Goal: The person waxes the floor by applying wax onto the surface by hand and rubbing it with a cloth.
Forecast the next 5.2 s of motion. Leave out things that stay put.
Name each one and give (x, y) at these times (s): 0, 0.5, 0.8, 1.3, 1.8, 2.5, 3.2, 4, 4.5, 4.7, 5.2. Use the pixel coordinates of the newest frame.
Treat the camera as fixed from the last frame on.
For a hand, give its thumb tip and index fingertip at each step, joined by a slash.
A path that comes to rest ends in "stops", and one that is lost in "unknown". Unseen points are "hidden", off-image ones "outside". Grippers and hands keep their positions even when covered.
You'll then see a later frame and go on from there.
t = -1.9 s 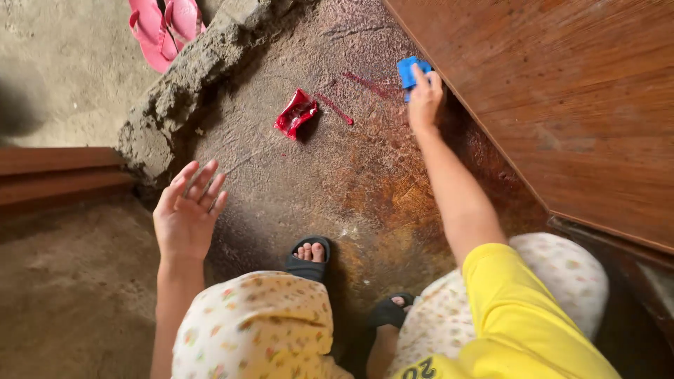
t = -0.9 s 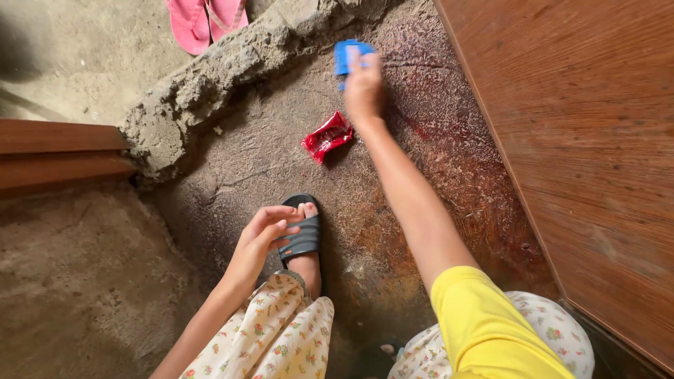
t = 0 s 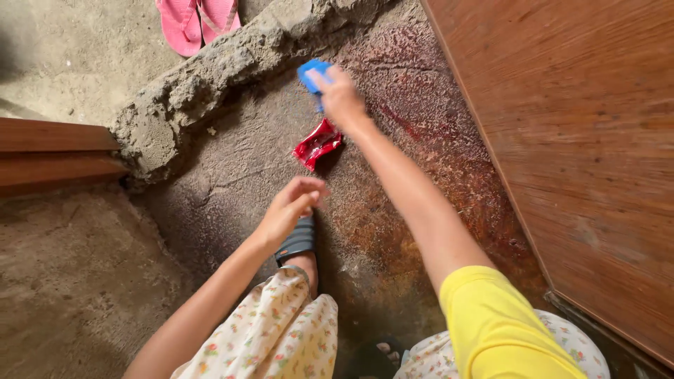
blue cloth: (316, 79) (410, 98) (421, 131) (316, 127) (356, 108) (279, 103) (254, 107) (306, 121) (454, 113) (481, 135) (437, 32)
red wax packet: (318, 144) (332, 138) (334, 141) (287, 132) (269, 142) (249, 141) (226, 153) (264, 143) (273, 147) (271, 146) (269, 150)
left hand: (314, 194)/(321, 188) (329, 143)/(314, 124) (332, 151)/(320, 135) (290, 141)/(273, 133) (266, 148)/(250, 143) (241, 144)/(227, 140) (228, 154)/(210, 145) (267, 147)/(262, 135) (284, 152)/(281, 138) (285, 151)/(283, 136) (284, 145)/(282, 133)
right hand: (313, 74)/(319, 78) (418, 108)/(411, 86) (427, 139)/(434, 109) (330, 126)/(328, 120) (363, 105)/(359, 111) (284, 103)/(283, 103) (267, 110)/(258, 89) (312, 124)/(312, 128) (463, 123)/(465, 99) (488, 145)/(500, 124) (452, 33)/(461, 26)

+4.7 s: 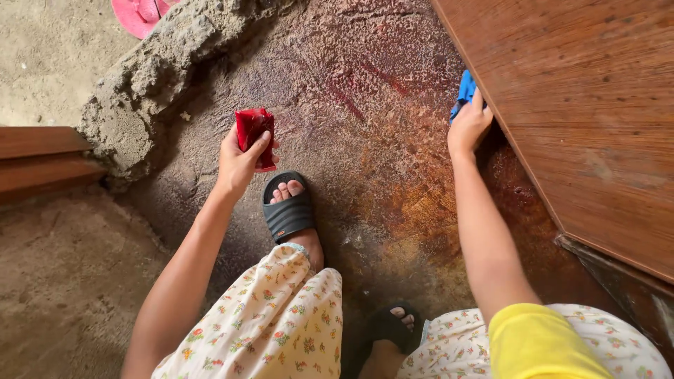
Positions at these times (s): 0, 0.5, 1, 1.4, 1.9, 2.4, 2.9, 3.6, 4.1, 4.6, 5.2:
blue cloth: (465, 91) outside (389, 17) (323, 144) (390, 92) (392, 113) (368, 148) (359, 166) (367, 170) (363, 176) (371, 166)
red wax packet: (255, 137) (255, 129) (253, 123) (286, 138) (309, 174) (319, 176) (303, 169) (255, 192) (260, 193) (266, 195) (269, 197)
left hand: (268, 134)/(264, 120) (266, 129)/(262, 117) (262, 121)/(259, 113) (297, 140)/(292, 129) (317, 174)/(312, 161) (322, 166)/(322, 163) (312, 174)/(301, 167) (267, 189)/(261, 186) (270, 188)/(264, 186) (276, 190)/(268, 185) (280, 193)/(271, 187)
right hand: (474, 100)/(483, 75) outside (390, 27)/outside (335, 145)/(326, 127) (400, 103)/(392, 76) (400, 124)/(393, 96) (382, 151)/(369, 130) (360, 172)/(348, 156) (371, 177)/(362, 157) (372, 179)/(361, 164) (377, 172)/(366, 154)

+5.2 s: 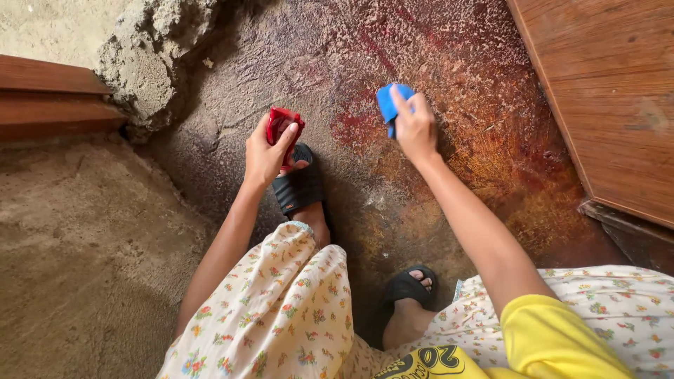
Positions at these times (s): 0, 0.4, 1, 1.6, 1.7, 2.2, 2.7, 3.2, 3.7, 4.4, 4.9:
blue cloth: (393, 104) (351, 122) (350, 106) (321, 89) (348, 71) (330, 97) (378, 83) (340, 72) (357, 43) outside outside
red wax packet: (284, 130) (287, 127) (284, 125) (284, 122) (278, 125) (290, 68) (320, 46) (259, 66) (260, 67) (253, 73) (242, 60)
left hand: (296, 125)/(286, 120) (298, 125)/(290, 120) (295, 124)/(288, 121) (294, 119)/(286, 117) (289, 119)/(280, 114) (301, 67)/(295, 65) (327, 50)/(314, 50) (270, 64)/(261, 67) (271, 66)/(264, 65) (263, 69)/(255, 74) (254, 56)/(246, 63)
right hand: (399, 112)/(389, 91) (362, 122)/(349, 109) (363, 107)/(365, 108) (333, 85)/(318, 69) (357, 72)/(344, 56) (344, 100)/(324, 86) (388, 97)/(373, 65) (352, 77)/(333, 60) (359, 48)/(347, 36) outside outside

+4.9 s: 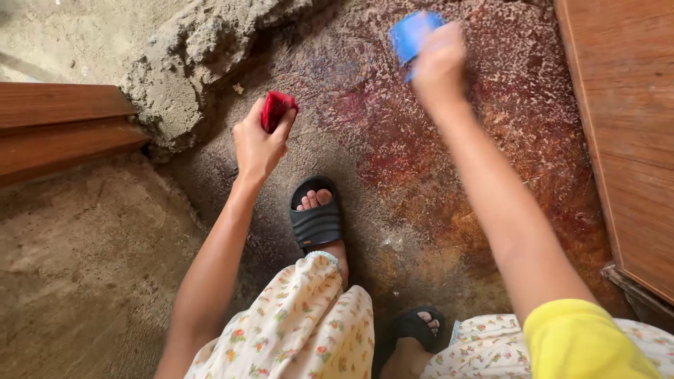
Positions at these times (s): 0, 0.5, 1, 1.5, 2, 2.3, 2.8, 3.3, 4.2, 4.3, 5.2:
blue cloth: (413, 39) (323, 56) (478, 82) (549, 140) (495, 189) (442, 225) (497, 211) (499, 201) (444, 191) (501, 196) (482, 182)
red wax packet: (278, 111) (289, 100) (316, 122) (359, 140) (439, 166) (450, 169) (465, 155) (436, 110) (403, 142) (395, 142) (391, 150)
left hand: (292, 109)/(280, 112) (306, 97)/(294, 102) (331, 121)/(322, 115) (374, 144)/(362, 136) (448, 177)/(429, 166) (457, 178)/(447, 161) (467, 160)/(454, 159) (440, 118)/(420, 119) (415, 150)/(393, 148) (408, 147)/(387, 146) (402, 156)/(391, 151)
right hand: (430, 37)/(428, 41) (336, 45)/(325, 37) (495, 72)/(481, 88) (555, 135)/(546, 140) (502, 195)/(502, 174) (454, 221)/(451, 206) (494, 224)/(505, 198) (496, 213)/(514, 188) (443, 195)/(442, 187) (510, 191)/(501, 200) (488, 194)/(483, 174)

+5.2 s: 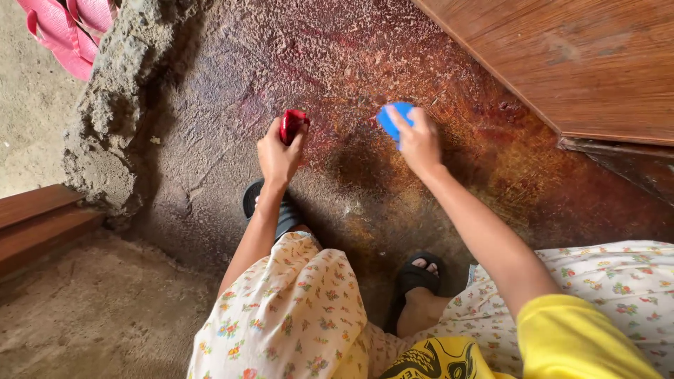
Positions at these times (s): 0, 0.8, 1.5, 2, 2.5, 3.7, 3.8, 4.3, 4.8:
blue cloth: (394, 120) (351, 156) (363, 111) (271, 147) (281, 82) (192, 170) (187, 193) (156, 163) (162, 200)
red wax packet: (294, 125) (283, 136) (275, 146) (225, 216) (180, 258) (155, 246) (141, 263) (137, 277) (125, 281)
left hand: (303, 126)/(296, 127) (294, 132)/(287, 133) (287, 142)/(276, 140) (212, 209)/(214, 206) (164, 256)/(163, 255) (159, 239)/(155, 243) (135, 252)/(132, 260) (129, 269)/(129, 274) (115, 270)/(117, 275)
right hand: (406, 128)/(390, 113) (345, 166)/(355, 168) (378, 103)/(383, 100) (281, 148)/(264, 141) (280, 74)/(293, 77) (204, 164)/(181, 159) (190, 184)/(177, 187) (156, 157)/(148, 153) (181, 194)/(152, 193)

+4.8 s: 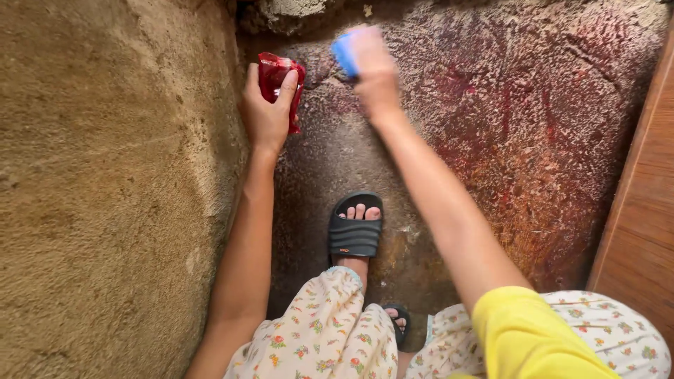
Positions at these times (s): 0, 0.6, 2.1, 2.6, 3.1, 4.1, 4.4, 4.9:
blue cloth: (347, 54) (327, 56) (347, 91) (422, 73) (377, 44) (288, 51) (278, 179) (318, 144)
red wax packet: (281, 86) (287, 84) (282, 87) (286, 87) (272, 81) (252, 66) (255, 73) (276, 94)
left hand: (296, 69)/(278, 70) (300, 69)/(285, 67) (293, 74)/(282, 74) (297, 69)/(286, 70) (268, 73)/(259, 60) (232, 53)/(242, 40) (242, 60)/(244, 40) (283, 84)/(279, 78)
right hand: (362, 70)/(353, 39) (343, 71)/(334, 38) (333, 104)/(329, 84) (429, 73)/(430, 75) (383, 44)/(388, 42) (282, 73)/(272, 58) (285, 186)/(264, 180) (328, 152)/(313, 146)

